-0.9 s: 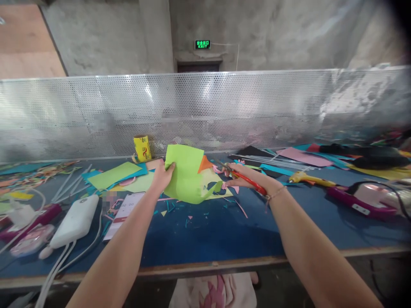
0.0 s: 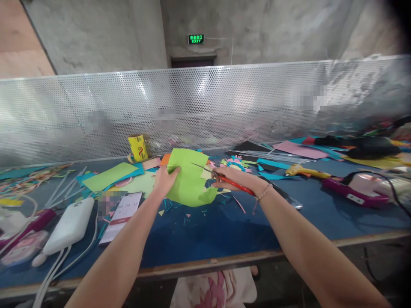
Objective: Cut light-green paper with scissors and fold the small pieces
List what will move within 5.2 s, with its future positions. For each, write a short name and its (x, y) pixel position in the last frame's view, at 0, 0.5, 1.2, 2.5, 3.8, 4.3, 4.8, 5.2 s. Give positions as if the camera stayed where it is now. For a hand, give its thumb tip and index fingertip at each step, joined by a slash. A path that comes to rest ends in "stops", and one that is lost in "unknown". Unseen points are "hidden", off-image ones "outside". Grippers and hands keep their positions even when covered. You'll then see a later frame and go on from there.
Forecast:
red and yellow scissors: (225, 179) (225, 178) (226, 177) (226, 178) (225, 180) (248, 181) (259, 190) (231, 195)
large light-green paper sheet with cut edges: (189, 178) (191, 179) (191, 180) (193, 181) (191, 182) (173, 176) (176, 190) (177, 199)
left hand: (180, 168)/(178, 166) (181, 168)/(179, 165) (181, 168)/(180, 167) (184, 169)/(183, 169) (186, 171)/(185, 170) (172, 155)/(166, 163) (188, 168)/(181, 172) (189, 178)/(182, 183)
right hand: (212, 186)/(216, 181) (213, 183)/(217, 181) (215, 183)/(218, 181) (212, 184)/(218, 182) (211, 188)/(216, 183) (241, 195)/(228, 174) (252, 205)/(232, 189) (230, 212)/(220, 203)

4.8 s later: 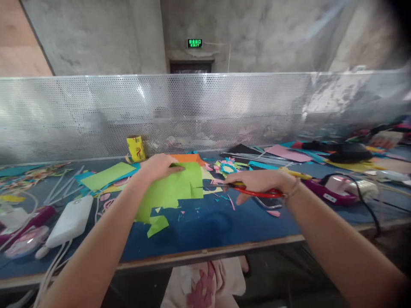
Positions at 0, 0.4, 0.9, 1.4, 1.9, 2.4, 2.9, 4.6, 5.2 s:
red and yellow scissors: (246, 189) (222, 194) (223, 195) (223, 195) (223, 196) (222, 197) (222, 198) hidden (225, 189)
large light-green paper sheet with cut edges: (172, 188) (172, 197) (173, 198) (174, 199) (174, 199) (175, 199) (175, 200) (175, 201) (177, 194)
left hand: (183, 169)/(177, 172) (184, 178)/(178, 183) (184, 179)/(178, 183) (185, 179)/(176, 184) (186, 180)/(178, 184) (187, 181)/(178, 184) (188, 182)/(179, 185) (188, 182)/(178, 186) (179, 171)/(172, 176)
right hand: (239, 202)/(222, 189) (220, 209)/(212, 201) (220, 206)/(213, 201) (220, 206)/(215, 201) (218, 207)/(214, 202) stops

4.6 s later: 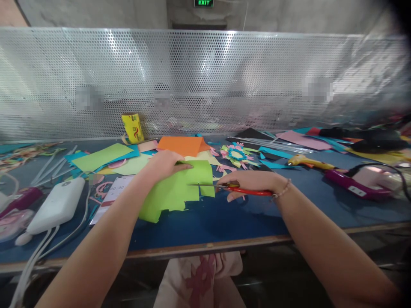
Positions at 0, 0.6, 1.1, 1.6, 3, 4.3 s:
red and yellow scissors: hidden (236, 176) (237, 169) (236, 170) (251, 176) (235, 196)
large light-green paper sheet with cut edges: (176, 187) (178, 180) (192, 175) (193, 183) (171, 195) (161, 206)
left hand: (192, 166)/(180, 171) (181, 153)/(173, 159) (185, 155)/(185, 154) (194, 162)/(193, 163) (182, 163)/(178, 163) (182, 178)/(179, 177)

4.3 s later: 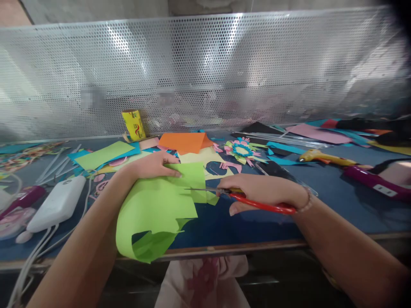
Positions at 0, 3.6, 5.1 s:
red and yellow scissors: (239, 196) (253, 166) (246, 173)
large light-green paper sheet with cut edges: (161, 205) (152, 143) (152, 143)
small light-green paper piece: hidden (191, 171) (188, 157)
right hand: (231, 214)/(219, 197) (209, 170)/(205, 166) (241, 171)/(241, 161)

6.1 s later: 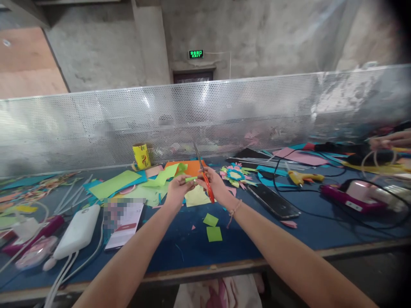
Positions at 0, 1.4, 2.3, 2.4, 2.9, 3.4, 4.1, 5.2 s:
red and yellow scissors: (205, 175) (206, 178) (203, 186) (204, 187) (203, 186) (207, 183) (204, 186) (199, 191)
small light-green paper piece: (191, 180) (194, 187) (182, 177) stops
left hand: (195, 180)/(192, 178) (199, 182)/(195, 187) (182, 173)/(179, 175) (182, 173)/(180, 175) stops
right hand: (196, 181)/(199, 172) (196, 181)/(199, 173) (194, 188)/(199, 190) (194, 188)/(200, 190) (193, 187)/(200, 191) (196, 183)/(202, 186) (194, 186)/(199, 188) (188, 187)/(193, 193)

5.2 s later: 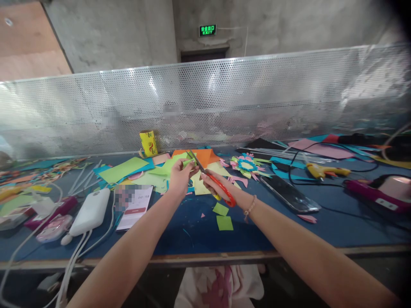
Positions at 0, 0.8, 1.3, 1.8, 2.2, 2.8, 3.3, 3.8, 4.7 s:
red and yellow scissors: (211, 179) (209, 182) (216, 175) (213, 176) (213, 176) (221, 184) (226, 191) stops
small light-green paper piece: (191, 164) (190, 165) (188, 163) (190, 162) (190, 162) (196, 166) (205, 171) stops
left hand: (196, 160)/(190, 162) (194, 161)/(190, 163) (195, 161)/(189, 162) (195, 163)/(191, 164) (196, 163)/(192, 164) (197, 167)/(194, 166) (205, 172)/(201, 171) (207, 170)/(204, 173) (204, 170)/(202, 169)
right hand: (199, 174)/(204, 181) (198, 175)/(201, 182) (203, 174)/(209, 177) (203, 177)/(208, 181) (202, 178)/(209, 182) (219, 183)/(219, 179) (206, 172)/(210, 179) (205, 175)/(213, 178) (210, 171)/(209, 170)

